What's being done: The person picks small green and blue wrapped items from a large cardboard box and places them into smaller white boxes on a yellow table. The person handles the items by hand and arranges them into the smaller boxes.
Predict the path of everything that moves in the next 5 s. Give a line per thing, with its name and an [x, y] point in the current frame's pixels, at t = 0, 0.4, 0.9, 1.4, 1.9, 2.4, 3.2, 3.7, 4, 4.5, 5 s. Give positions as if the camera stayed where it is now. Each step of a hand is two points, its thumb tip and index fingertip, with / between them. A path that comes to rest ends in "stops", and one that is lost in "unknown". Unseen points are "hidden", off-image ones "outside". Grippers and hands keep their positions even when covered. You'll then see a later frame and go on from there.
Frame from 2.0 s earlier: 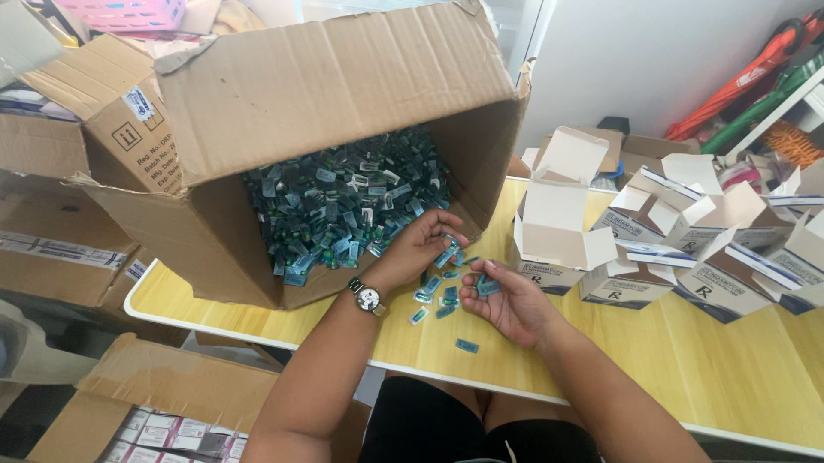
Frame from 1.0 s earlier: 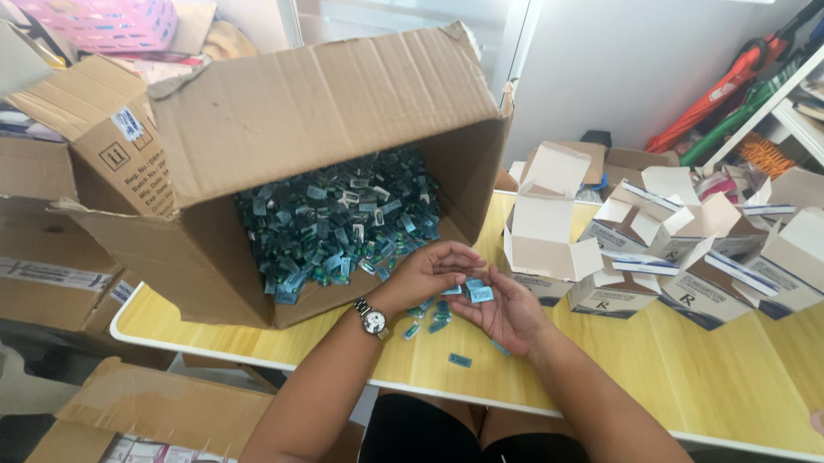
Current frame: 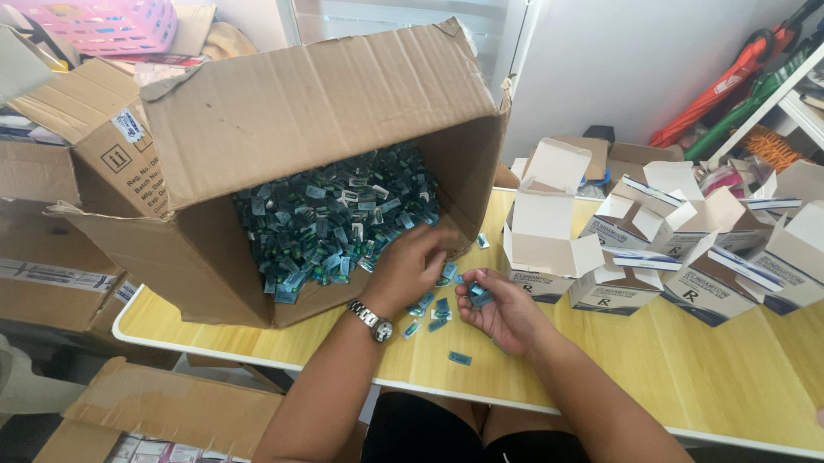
left hand: [440, 258]/[450, 241] [424, 289]/[434, 282] [440, 294]/[437, 283] [474, 300]/[476, 285] [459, 275]/[460, 263] [469, 282]/[468, 269] [466, 280]/[463, 268] [466, 279]/[462, 266] [466, 277]/[459, 266] stops
right hand: [481, 270]/[465, 277] [504, 258]/[459, 270] [497, 264]/[464, 271] [497, 262]/[453, 275] [470, 293]/[456, 279] [477, 289]/[462, 275] [492, 279]/[476, 281] [491, 278]/[462, 281] [490, 298]/[462, 280] [488, 309]/[463, 272] [482, 295]/[466, 268]

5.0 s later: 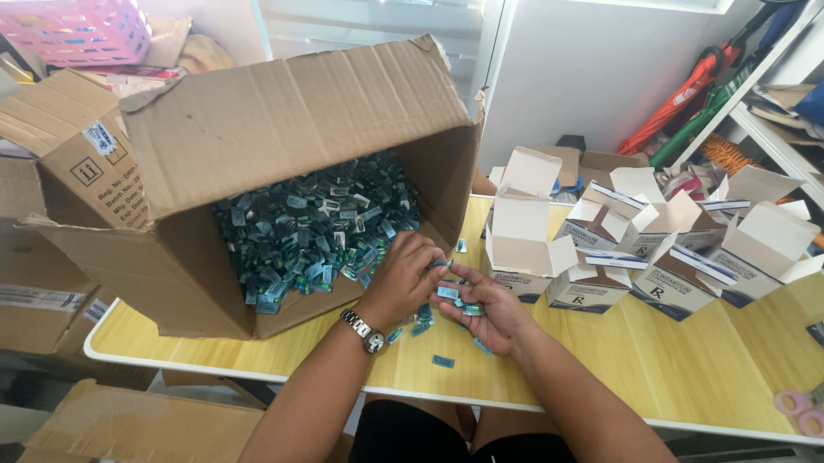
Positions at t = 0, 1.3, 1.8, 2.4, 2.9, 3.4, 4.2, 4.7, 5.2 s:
small bunch of blue-green blister packs: hidden hidden hidden [466, 315] [465, 323] [463, 312] [460, 297] [457, 290] [466, 282]
left hand: [444, 271]/[439, 262] [458, 282]/[465, 270] [433, 261]/[436, 259] [435, 262]/[435, 261] [441, 273]/[439, 267] [443, 278]/[440, 274] [440, 277]/[438, 273] [430, 272]/[433, 266] [428, 275]/[440, 255]
right hand: [464, 293]/[448, 269] [477, 267]/[448, 278] [469, 278]/[452, 271] [508, 247]/[498, 228] [458, 345]/[454, 305] [451, 327]/[460, 318] [440, 296]/[457, 303] [469, 260]/[459, 275] [481, 252]/[447, 252]

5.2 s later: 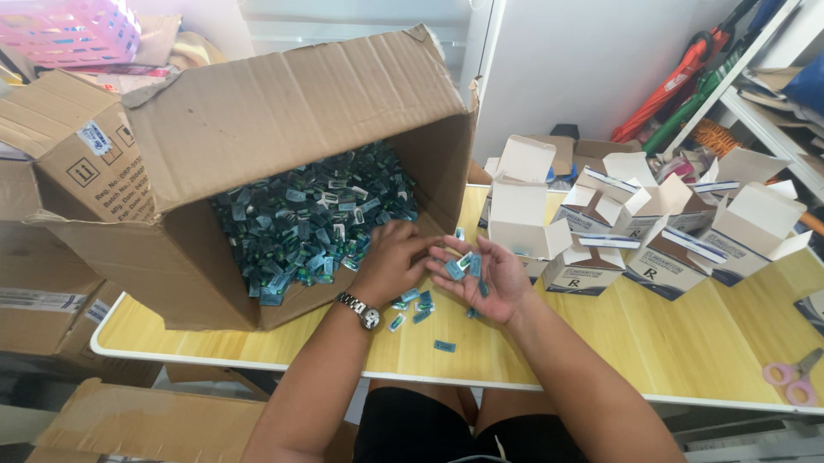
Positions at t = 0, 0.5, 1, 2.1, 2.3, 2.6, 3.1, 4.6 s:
few blue-green blister packs: hidden hidden hidden [477, 310] [474, 311] [461, 293] [446, 286] [458, 282]
left hand: [428, 262]/[440, 241] [441, 286]/[438, 272] [443, 253]/[444, 239] [429, 262]/[432, 253] [434, 273]/[424, 262] [435, 271]/[430, 268] [436, 264]/[432, 261] [440, 271]/[447, 261]
right hand: [480, 238]/[446, 239] [489, 252]/[455, 247] [487, 250]/[456, 253] [496, 273]/[479, 260] [482, 320]/[469, 302] [472, 301]/[463, 287] [453, 292]/[452, 284] [491, 246]/[448, 264]

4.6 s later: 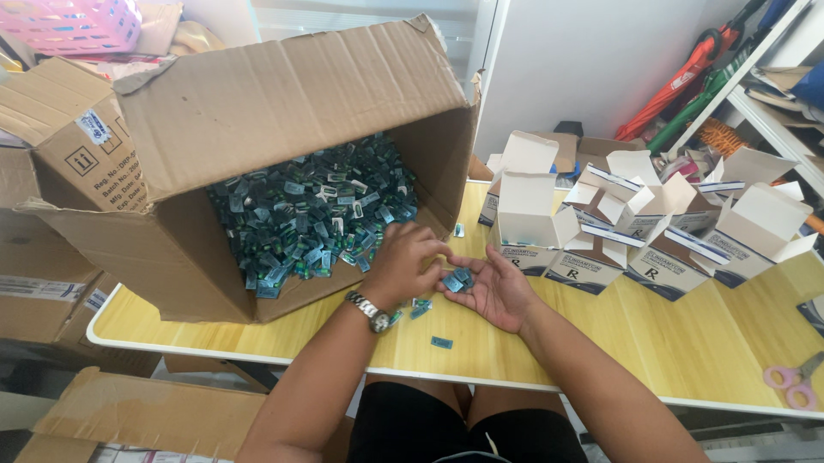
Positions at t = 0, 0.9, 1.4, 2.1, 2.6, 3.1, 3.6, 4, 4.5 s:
few blue-green blister packs: [457, 279] [464, 279] [545, 203] hidden hidden hidden hidden hidden hidden
cluster of blue-green blister packs: [416, 307] [416, 307] [416, 307] [416, 307] [416, 307] [392, 322] [408, 292] [442, 285] [442, 285]
left hand: [440, 267]/[446, 258] [459, 267]/[465, 252] [415, 232]/[415, 228] [401, 228]/[401, 224] [399, 227]/[401, 224] [401, 231]/[403, 229] [404, 234]/[405, 229] [404, 232]/[405, 227] [422, 271]/[428, 250]
right hand: [491, 243]/[448, 261] [479, 251]/[451, 261] [531, 208]/[531, 191] [440, 257]/[450, 230] [429, 277]/[426, 267] [382, 343]/[383, 299] [411, 301]/[416, 291] [376, 355]/[375, 334] [445, 284]/[444, 266]

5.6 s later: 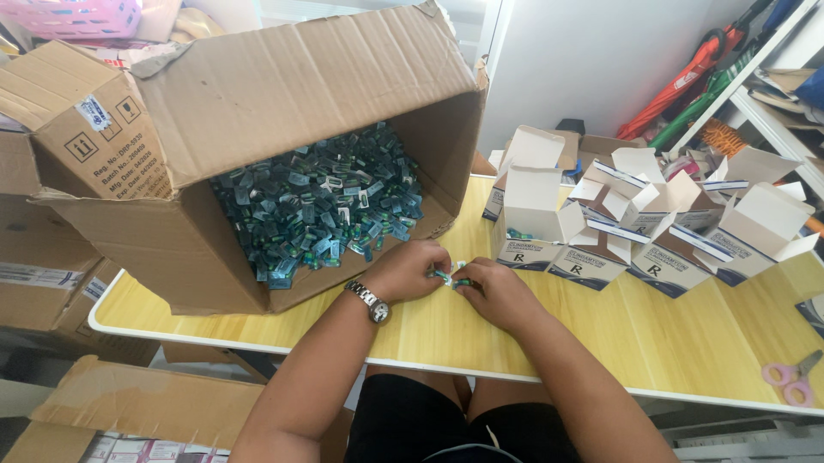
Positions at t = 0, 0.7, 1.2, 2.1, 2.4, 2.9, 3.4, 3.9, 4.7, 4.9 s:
cluster of blue-green blister packs: [452, 277] [447, 264] [442, 263] [544, 212] hidden hidden hidden hidden hidden hidden
few green capsule blister packs: hidden hidden hidden hidden hidden [432, 280] [432, 280] [436, 274] [453, 252] [452, 249]
left hand: [443, 279]/[445, 271] [443, 256]/[443, 242] [443, 254]/[445, 238] [520, 220]/[526, 209] [537, 215]/[539, 217] [395, 224]/[400, 215] [399, 233]/[404, 225] [417, 229]/[416, 226] [437, 246]/[442, 237] [436, 244]/[438, 232]
right hand: [459, 290]/[455, 279] [469, 270]/[467, 257] [458, 277]/[459, 268] [553, 215]/[560, 206] [549, 212]/[555, 194] [453, 246]/[455, 240] [437, 279]/[436, 258] [435, 284]/[432, 269] [452, 257]/[454, 246] [461, 247]/[458, 241]

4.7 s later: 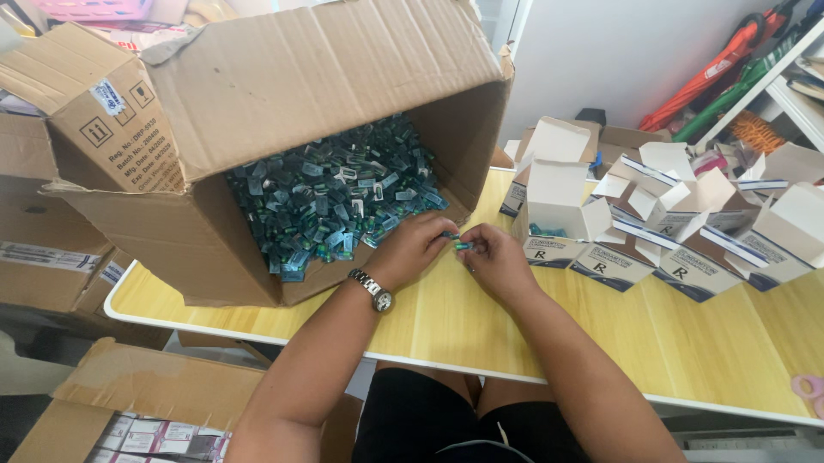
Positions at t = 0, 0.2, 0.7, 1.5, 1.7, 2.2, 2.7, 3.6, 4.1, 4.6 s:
few green capsule blister packs: [463, 246] [462, 243] [475, 260] [477, 252] [471, 257] [463, 256] [559, 186] hidden hidden hidden
pile of blue-green blister packs: hidden hidden hidden hidden hidden hidden hidden [400, 200] [426, 236] [461, 271]
left hand: [447, 240]/[453, 231] [446, 237]/[448, 226] [444, 236]/[447, 219] [451, 231]/[454, 223] [440, 222]/[439, 219] [415, 210]/[415, 209] [383, 195]/[384, 193] [372, 189]/[372, 187] [416, 218]/[414, 211] [454, 283]/[461, 248]
right hand: [463, 251]/[465, 240] [472, 241]/[468, 235] [488, 225]/[461, 234] [470, 239]/[469, 243] [462, 264]/[477, 261] [453, 263]/[459, 251] [545, 190]/[558, 181] [389, 208]/[397, 184] [422, 256]/[428, 238] [474, 267]/[465, 246]

